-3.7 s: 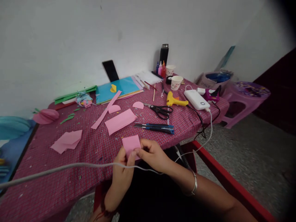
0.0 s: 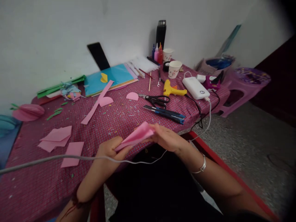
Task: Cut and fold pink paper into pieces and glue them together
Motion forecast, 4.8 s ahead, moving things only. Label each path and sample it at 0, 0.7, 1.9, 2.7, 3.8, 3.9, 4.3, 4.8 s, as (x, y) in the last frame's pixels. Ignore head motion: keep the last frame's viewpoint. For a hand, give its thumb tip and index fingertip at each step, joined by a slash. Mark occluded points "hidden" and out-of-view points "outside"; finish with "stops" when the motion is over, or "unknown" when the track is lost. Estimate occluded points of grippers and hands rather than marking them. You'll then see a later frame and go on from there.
pink paper sheet: (136, 137) (140, 126) (145, 125) (138, 137) (140, 139) (140, 138) (139, 141) (109, 124)
blue and black utility knife: (166, 114) (166, 114) (166, 114) (166, 114) (166, 114) (166, 114) (166, 114) (160, 112)
left hand: (130, 145)/(120, 154) (136, 139)/(132, 129) (127, 137)/(125, 122) (128, 133)/(127, 137) (132, 135)/(128, 130) (132, 136)/(125, 126) (135, 139)/(134, 135) (110, 121)/(108, 132)

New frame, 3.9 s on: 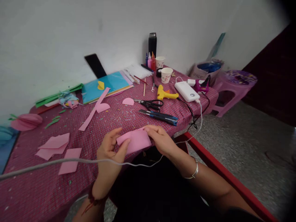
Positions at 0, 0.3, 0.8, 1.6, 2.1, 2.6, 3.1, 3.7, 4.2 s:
pink paper sheet: (135, 141) (134, 143) (106, 129) (101, 130) (98, 130) (102, 125) (100, 125) (110, 126) (103, 126)
blue and black utility knife: (160, 117) (160, 117) (154, 115) (150, 143) (141, 128) stops
black-handled scissors: (149, 104) (149, 104) (149, 104) (149, 104) (145, 105) (145, 113) (137, 144) (132, 140) (129, 142)
left hand: (128, 139)/(121, 130) (131, 142)/(130, 139) (107, 127)/(105, 137) unknown
right hand: (143, 128)/(139, 136) (139, 136)/(139, 141) (158, 120)/(154, 112) (143, 140)/(136, 135) (151, 108)/(148, 106) (148, 123)/(143, 110) (157, 157)/(140, 142) (148, 143)/(136, 145) (146, 140)/(133, 147)

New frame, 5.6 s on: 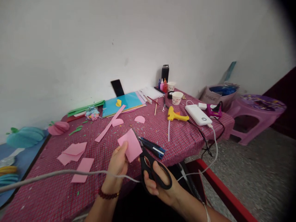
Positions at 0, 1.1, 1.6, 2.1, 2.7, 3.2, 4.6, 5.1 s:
pink paper sheet: (131, 145) (118, 141) stops
black-handled scissors: (149, 162) (147, 173) (148, 173) (149, 174) (148, 175) (149, 175) stops
left hand: (131, 140)/(132, 141) (116, 141)/(120, 137) stops
right hand: (155, 160)/(143, 164) (161, 179)/(143, 179) (162, 184)/(143, 181) (163, 186)/(145, 183) (163, 188)/(145, 184) (164, 190)/(144, 183) (165, 191)/(145, 184) (166, 193)/(145, 186)

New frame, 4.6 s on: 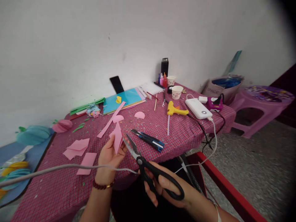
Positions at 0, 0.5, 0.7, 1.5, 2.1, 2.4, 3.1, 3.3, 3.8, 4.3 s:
pink paper sheet: (117, 137) (117, 137) (117, 137) (124, 142) (114, 136) (109, 136) (104, 148) (102, 152) (115, 156) (118, 157)
black-handled scissors: (147, 167) (147, 168) (147, 167) (149, 162) (157, 127) (160, 116) (163, 118) stops
left hand: (116, 137)/(119, 132) (115, 137)/(118, 132) (115, 137)/(118, 132) (122, 137)/(125, 131) (111, 135)/(114, 131) (105, 136)/(108, 133) (105, 139)/(103, 145) (108, 140)/(106, 145) (118, 141)/(120, 143) (119, 142)/(120, 146)
right hand: (161, 179)/(143, 175) (162, 182)/(143, 176) (163, 181)/(144, 176) (162, 173)/(146, 172) (156, 134)/(153, 130) (161, 120)/(162, 115) (89, 150)/(105, 153) (93, 150)/(110, 153) (108, 158)/(125, 153) (117, 148)/(124, 154)

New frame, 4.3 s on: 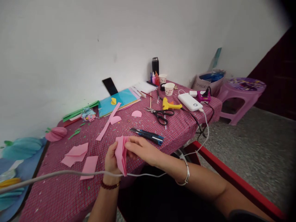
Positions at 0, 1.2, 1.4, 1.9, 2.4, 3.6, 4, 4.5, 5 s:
pink paper sheet: (122, 155) (129, 145) (131, 127) (137, 133) (138, 146) (141, 144) (141, 145) (144, 145) (145, 146)
pink paper square: hidden hidden (135, 145) (123, 146) stops
left hand: (120, 141)/(122, 144) (121, 142)/(119, 147) (132, 140)/(129, 142) (119, 139)/(120, 136) (133, 146)/(132, 144) (136, 144)/(137, 148) (137, 144)/(142, 150) (144, 148)/(143, 154) (146, 147)/(146, 146)
right hand: (121, 145)/(127, 150) (130, 147)/(130, 147) (137, 134)/(137, 133) (139, 134)/(138, 128) (141, 144)/(139, 141) (148, 141)/(147, 142) (154, 140)/(144, 143) (155, 140)/(155, 135) (150, 145)/(148, 143)

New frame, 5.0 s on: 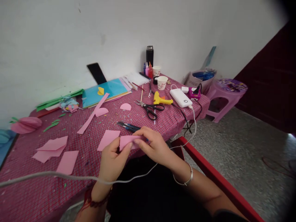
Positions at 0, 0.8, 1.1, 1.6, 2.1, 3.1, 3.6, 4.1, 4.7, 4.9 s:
pink paper sheet: (129, 142) (126, 144) (129, 149) (131, 139) (132, 136) (128, 165) (126, 156) (71, 145) stops
left hand: (131, 143)/(131, 141) (129, 142)/(127, 140) (128, 142)/(116, 158) (135, 143)/(132, 159) (141, 149)/(135, 159) (119, 165)/(125, 182) (122, 162)/(119, 181) (65, 145)/(59, 156) (115, 144)/(101, 124) (109, 138)/(100, 125)
right hand: (135, 141)/(132, 138) (133, 139)/(131, 143) (130, 142)/(130, 149) (134, 134)/(137, 142) (135, 132)/(137, 139) (127, 165)/(133, 175) (131, 154)/(139, 163) (131, 144)/(137, 149) (129, 145)/(134, 150) (129, 145)/(132, 149)

